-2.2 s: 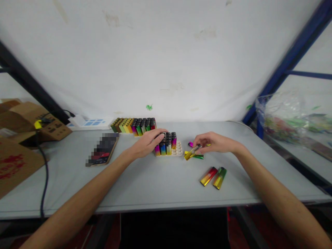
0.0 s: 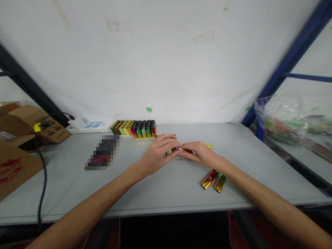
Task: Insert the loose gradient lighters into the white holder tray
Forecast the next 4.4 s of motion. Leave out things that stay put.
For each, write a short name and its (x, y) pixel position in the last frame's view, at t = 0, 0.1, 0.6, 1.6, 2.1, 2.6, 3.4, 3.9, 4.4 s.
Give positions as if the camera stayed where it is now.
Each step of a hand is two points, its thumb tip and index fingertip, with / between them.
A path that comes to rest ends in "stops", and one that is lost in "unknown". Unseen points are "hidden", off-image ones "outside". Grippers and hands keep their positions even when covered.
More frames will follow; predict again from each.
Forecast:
silver-gold gradient lighter: (185, 150) (184, 150) (173, 147) stops
green-gold gradient lighter: (220, 183) (220, 183) (220, 183) (220, 183) (220, 183) (220, 183) (208, 162) (203, 149) (198, 140)
red-gold gradient lighter: (209, 180) (209, 180) (209, 180) (209, 180) (209, 180) (209, 180) (200, 160) (197, 161) (197, 161)
green-gold gradient lighter: (194, 157) (194, 157) (194, 157) (194, 157) (194, 157) (194, 157) (192, 156) (187, 149) (187, 149)
left hand: (181, 153)/(183, 147) (181, 152)/(183, 148) (177, 149)/(177, 147) (176, 149)/(178, 145) (175, 149)/(179, 139) (169, 148)/(170, 134) (169, 148)/(170, 136) (164, 142)/(168, 133) (165, 141)/(167, 134)
right hand: (179, 156)/(179, 157) (178, 156)/(178, 157) (192, 134)/(190, 139) (194, 135)/(194, 140) (196, 142)/(196, 144) (219, 181)/(205, 161) (207, 166)/(203, 161) (199, 151)/(198, 151) (191, 142)/(190, 136)

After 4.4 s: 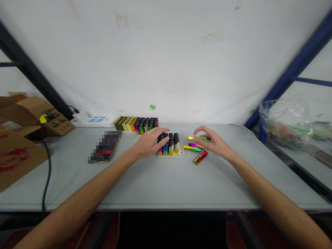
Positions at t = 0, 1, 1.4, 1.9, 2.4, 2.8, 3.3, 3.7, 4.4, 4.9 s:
green-gold gradient lighter: (201, 139) (199, 141) (199, 141) (190, 145) (183, 146) (190, 161) (187, 161) (188, 148) (178, 148) (177, 148)
left hand: (168, 139)/(170, 132) (169, 141)/(171, 134) (169, 141)/(171, 134) (182, 150)/(182, 141) (179, 147)/(179, 146) (177, 145)/(178, 146) (176, 145)/(177, 145) (181, 154)/(184, 145) (177, 149)/(183, 147) (177, 150)/(180, 149)
right hand: (193, 141)/(193, 135) (188, 139)/(199, 147) (190, 140)/(198, 147) (182, 150)/(186, 152) (188, 145)/(186, 135) (182, 155)/(180, 150) (187, 165)/(184, 163) (187, 151)/(182, 151) (203, 129)/(201, 133) (207, 128)/(206, 132)

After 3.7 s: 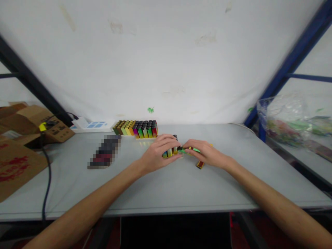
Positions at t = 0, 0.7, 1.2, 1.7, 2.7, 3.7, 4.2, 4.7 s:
green-gold gradient lighter: (187, 149) (177, 150) (175, 150) (176, 150) (176, 154) (176, 154) (176, 154) (188, 198)
green-gold gradient lighter: (205, 144) (205, 144) (205, 144) (202, 143) (198, 134) (185, 150) (189, 146) (196, 148)
left hand: (180, 156)/(182, 147) (177, 151)/(182, 149) (176, 152)/(179, 151) (175, 151)/(182, 147) (172, 155)/(170, 138) (172, 159)/(174, 139) (175, 149)/(180, 142) (187, 198)/(193, 184)
right hand: (186, 152)/(181, 152) (201, 130)/(200, 133) (206, 129)/(205, 133) (203, 145)/(200, 143) (194, 134)/(194, 139) (178, 154)/(179, 148) (180, 147)/(178, 147) (188, 150)/(184, 150)

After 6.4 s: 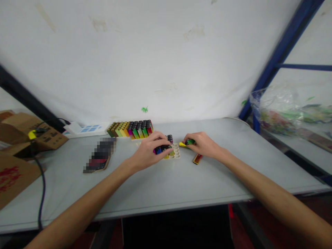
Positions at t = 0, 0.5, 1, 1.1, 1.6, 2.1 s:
green-gold gradient lighter: (190, 142) (190, 143) (191, 138) (192, 137) (190, 137) (179, 149)
left hand: (173, 149)/(173, 147) (174, 151)/(173, 150) (168, 147)/(172, 139) (165, 145)/(169, 138) (165, 142)/(166, 138) (178, 152)/(179, 147)
right hand: (189, 144)/(184, 145) (184, 146)/(185, 145) (182, 137)/(191, 144) (183, 136)/(192, 143) (181, 138)/(190, 143) (177, 153)/(177, 153)

